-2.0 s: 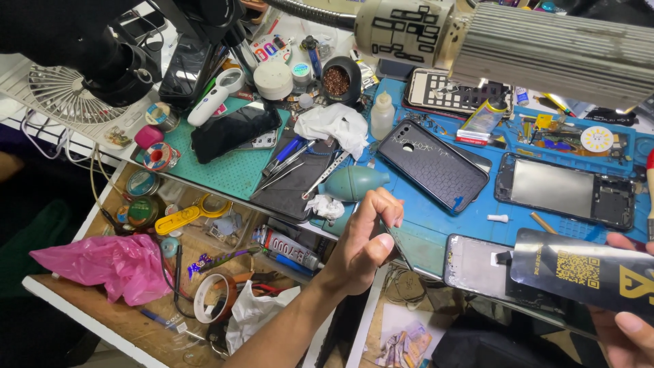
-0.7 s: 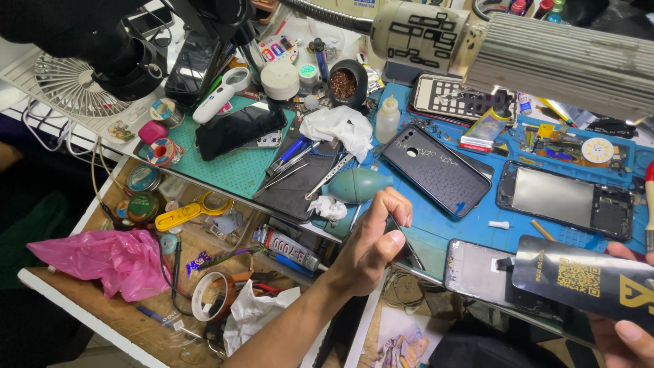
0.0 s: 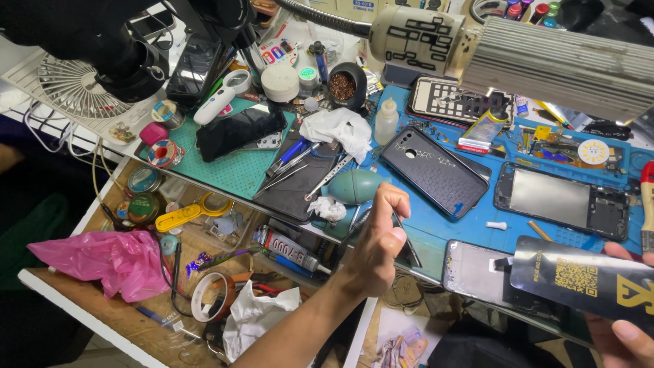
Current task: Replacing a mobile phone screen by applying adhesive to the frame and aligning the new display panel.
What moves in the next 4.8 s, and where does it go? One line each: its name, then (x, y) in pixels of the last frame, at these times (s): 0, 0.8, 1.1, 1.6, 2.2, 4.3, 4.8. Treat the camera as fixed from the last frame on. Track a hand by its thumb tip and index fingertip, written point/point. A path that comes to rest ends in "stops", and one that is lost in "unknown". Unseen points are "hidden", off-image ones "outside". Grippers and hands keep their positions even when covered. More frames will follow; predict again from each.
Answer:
phone display panel with grey back and orange flex cable: (406, 239) (423, 239) (426, 237) (423, 240) (421, 240) (361, 189) (239, 163)
left hand: (397, 235)/(401, 219) (414, 230)/(421, 215) (415, 229)/(423, 214) (411, 236)/(416, 218) (408, 234)/(413, 220) (331, 161)/(331, 152) (188, 141)/(181, 131)
right hand: (618, 317)/(641, 261) (617, 319)/(642, 261) (616, 319)/(641, 260) (615, 318)/(641, 259) (618, 319)/(643, 259) (637, 338)/(640, 257) unknown

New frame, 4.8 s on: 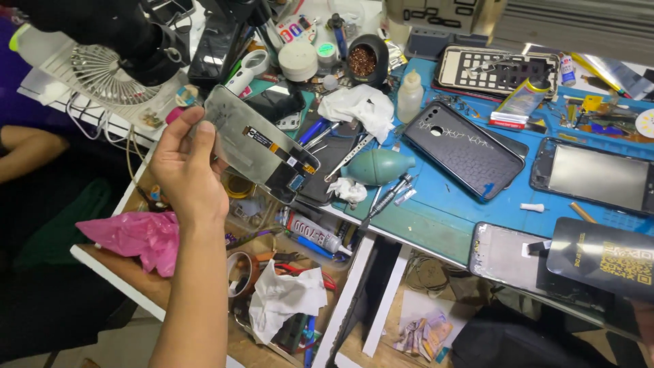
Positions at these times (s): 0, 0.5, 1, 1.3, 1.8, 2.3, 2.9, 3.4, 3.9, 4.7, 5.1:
phone display panel with grey back and orange flex cable: (257, 144) (289, 165) (308, 156) (313, 164) stops
black phone screen with gold QR code and logo: (642, 269) (638, 266) (641, 264) (639, 267) (647, 273) (651, 270) outside outside (652, 265) stops
left hand: (208, 123)/(201, 113) (290, 125)/(286, 115) (321, 114)/(314, 98) (387, 143)/(392, 140) (435, 183)/(432, 190) (452, 202)/(452, 205) (454, 275)/(456, 268) (451, 279)/(456, 265) (429, 269)/(431, 262) (430, 272)/(428, 275) (433, 276)/(423, 269)

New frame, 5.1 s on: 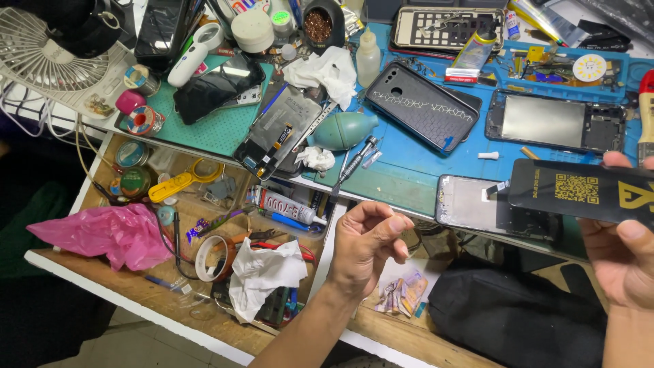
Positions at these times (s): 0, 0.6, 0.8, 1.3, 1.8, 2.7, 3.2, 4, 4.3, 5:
left hand: (402, 222)/(392, 217) (405, 191)/(403, 193) (411, 189)/(404, 190) (405, 190)/(402, 190) (384, 187)/(390, 180) (397, 188)/(393, 192) (391, 188)/(391, 192) (404, 185)/(390, 190) (392, 188)/(389, 193) (390, 190)/(390, 192)
right hand: (623, 223)/(643, 169) (619, 225)/(648, 165) (619, 225)/(648, 165) (618, 226)/(645, 168) (614, 222)/(615, 161) stops

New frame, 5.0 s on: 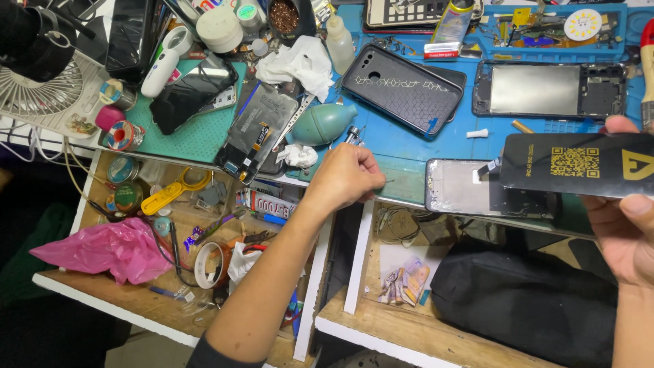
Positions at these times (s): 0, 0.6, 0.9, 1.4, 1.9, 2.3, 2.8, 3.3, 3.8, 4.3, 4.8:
left hand: (377, 182)/(377, 185) (372, 191)/(375, 184) (367, 179)/(386, 183) (370, 186)/(388, 181) (367, 185)/(390, 181) (362, 185)/(386, 183) (367, 189)/(390, 180) (365, 194)/(389, 181) (373, 204)/(397, 178) (362, 180)/(378, 162) (372, 168)/(373, 164)
right hand: (623, 198)/(621, 127) (619, 198)/(641, 131) (618, 198)/(642, 132) (616, 197)/(640, 133) (615, 198)/(644, 133) stops

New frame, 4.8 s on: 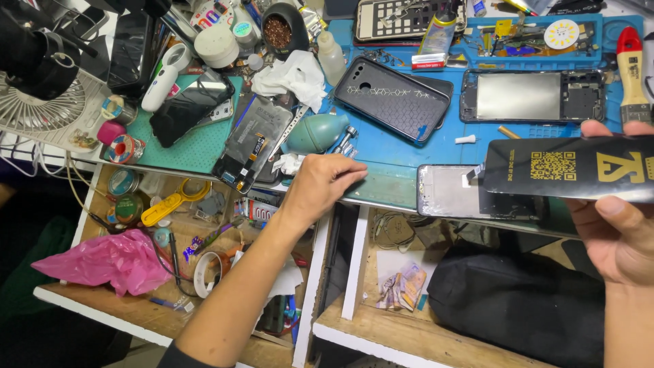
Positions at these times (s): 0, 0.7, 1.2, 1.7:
black phone screen with gold QR code and logo: (573, 168) (573, 166) (571, 171) (578, 182)
left hand: (366, 175)/(367, 170) (384, 187)/(391, 163) (370, 177)/(368, 175) (360, 182)/(370, 183)
right hand: (602, 201)/(628, 133) (604, 200)/(625, 133) (598, 201)/(594, 132) (600, 168)/(597, 143)

